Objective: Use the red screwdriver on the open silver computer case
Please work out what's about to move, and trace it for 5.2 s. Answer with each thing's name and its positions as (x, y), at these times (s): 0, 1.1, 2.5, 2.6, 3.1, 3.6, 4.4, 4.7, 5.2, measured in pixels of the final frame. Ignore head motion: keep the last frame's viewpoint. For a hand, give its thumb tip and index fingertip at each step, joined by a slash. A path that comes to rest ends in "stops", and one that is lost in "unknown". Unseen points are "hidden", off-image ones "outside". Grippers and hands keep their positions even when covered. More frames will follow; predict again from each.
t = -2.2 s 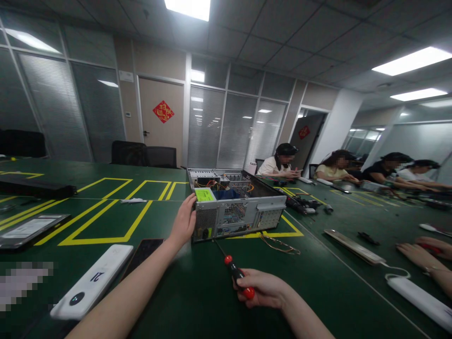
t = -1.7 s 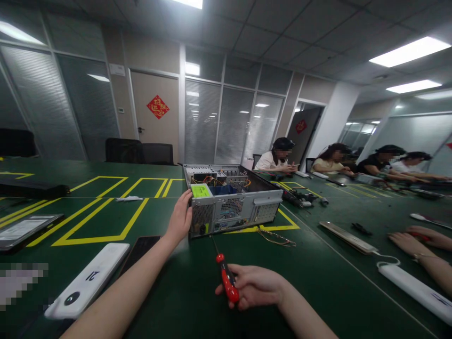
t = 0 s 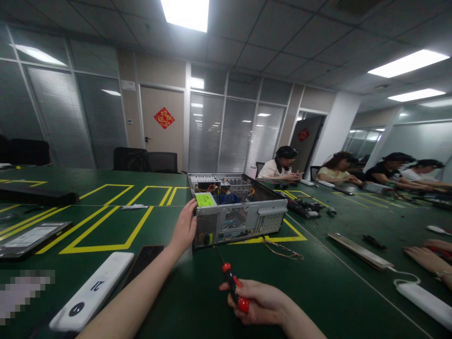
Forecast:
red and black screwdriver: (230, 276) (234, 276) (222, 266) (220, 261) (221, 259) (219, 256) (219, 256) stops
right hand: (236, 291)/(225, 286) (234, 281)/(233, 286) (227, 274)/(216, 270) (225, 268)/(215, 264) (225, 263)/(215, 261) (224, 257)/(214, 259) (223, 253)/(215, 265) (222, 253)/(210, 262) (223, 255)/(210, 267)

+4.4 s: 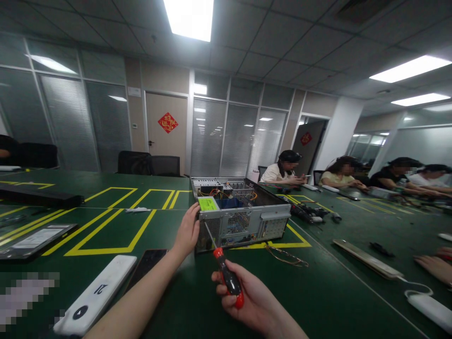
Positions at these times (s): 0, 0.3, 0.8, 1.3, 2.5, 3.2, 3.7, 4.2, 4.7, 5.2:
right hand: (226, 259)/(217, 270) (225, 258)/(212, 268) (225, 260)/(213, 273) (223, 262)/(209, 276) (228, 255)/(222, 267) (219, 254)/(212, 264) (223, 249)/(219, 259) (221, 250)/(219, 259) (223, 248)/(220, 260) (232, 253)/(223, 261)

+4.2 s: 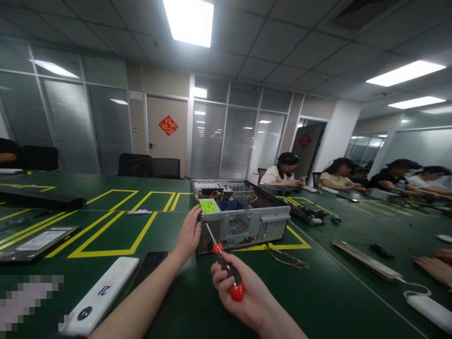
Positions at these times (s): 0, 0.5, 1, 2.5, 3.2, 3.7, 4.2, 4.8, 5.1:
red and black screwdriver: (221, 257) (222, 258) (229, 262) (242, 285) stops
right hand: (222, 251)/(220, 260) (224, 250)/(221, 261) (233, 254)/(224, 262) (244, 278)/(238, 287) (238, 279)/(238, 288) (243, 276)/(239, 285) (245, 277)/(237, 284) (245, 277)/(236, 284) (242, 287)/(244, 290)

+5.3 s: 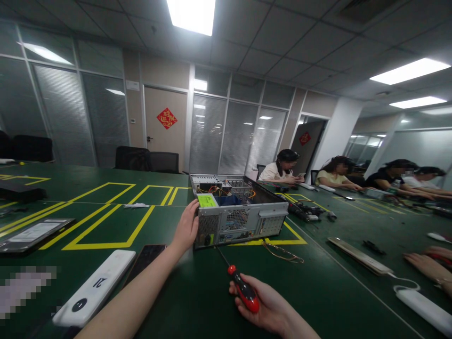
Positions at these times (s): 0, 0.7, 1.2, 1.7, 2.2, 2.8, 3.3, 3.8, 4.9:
right hand: (238, 273)/(231, 283) (235, 276)/(225, 284) (236, 276)/(228, 285) (234, 278)/(232, 283) (237, 278)/(237, 282) (238, 273)/(236, 283) (240, 274)/(232, 280) (241, 271)/(235, 279) (244, 270)/(234, 273)

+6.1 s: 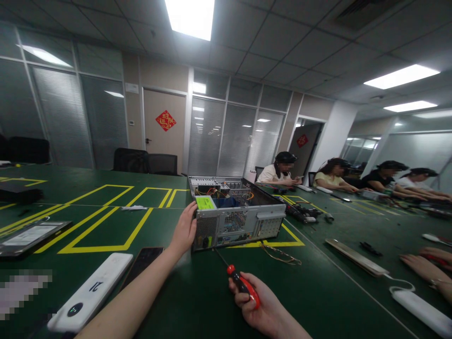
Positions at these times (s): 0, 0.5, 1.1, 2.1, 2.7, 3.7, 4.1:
red and black screwdriver: (235, 277) (242, 260) (242, 256) (235, 253) (234, 249) (238, 251) (237, 254)
right hand: (240, 272)/(233, 279) (247, 256)/(237, 259) (245, 252)/(238, 255) (238, 261)/(230, 260) (253, 269)/(232, 251) (252, 260)/(238, 265) (248, 269)/(236, 269)

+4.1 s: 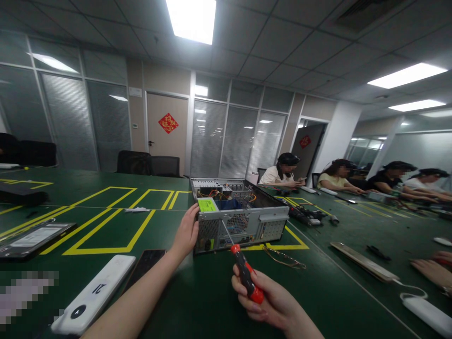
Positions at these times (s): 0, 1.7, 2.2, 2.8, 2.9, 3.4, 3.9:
red and black screwdriver: (239, 257) hidden (203, 294) (211, 288) (212, 288) (210, 286) (202, 288)

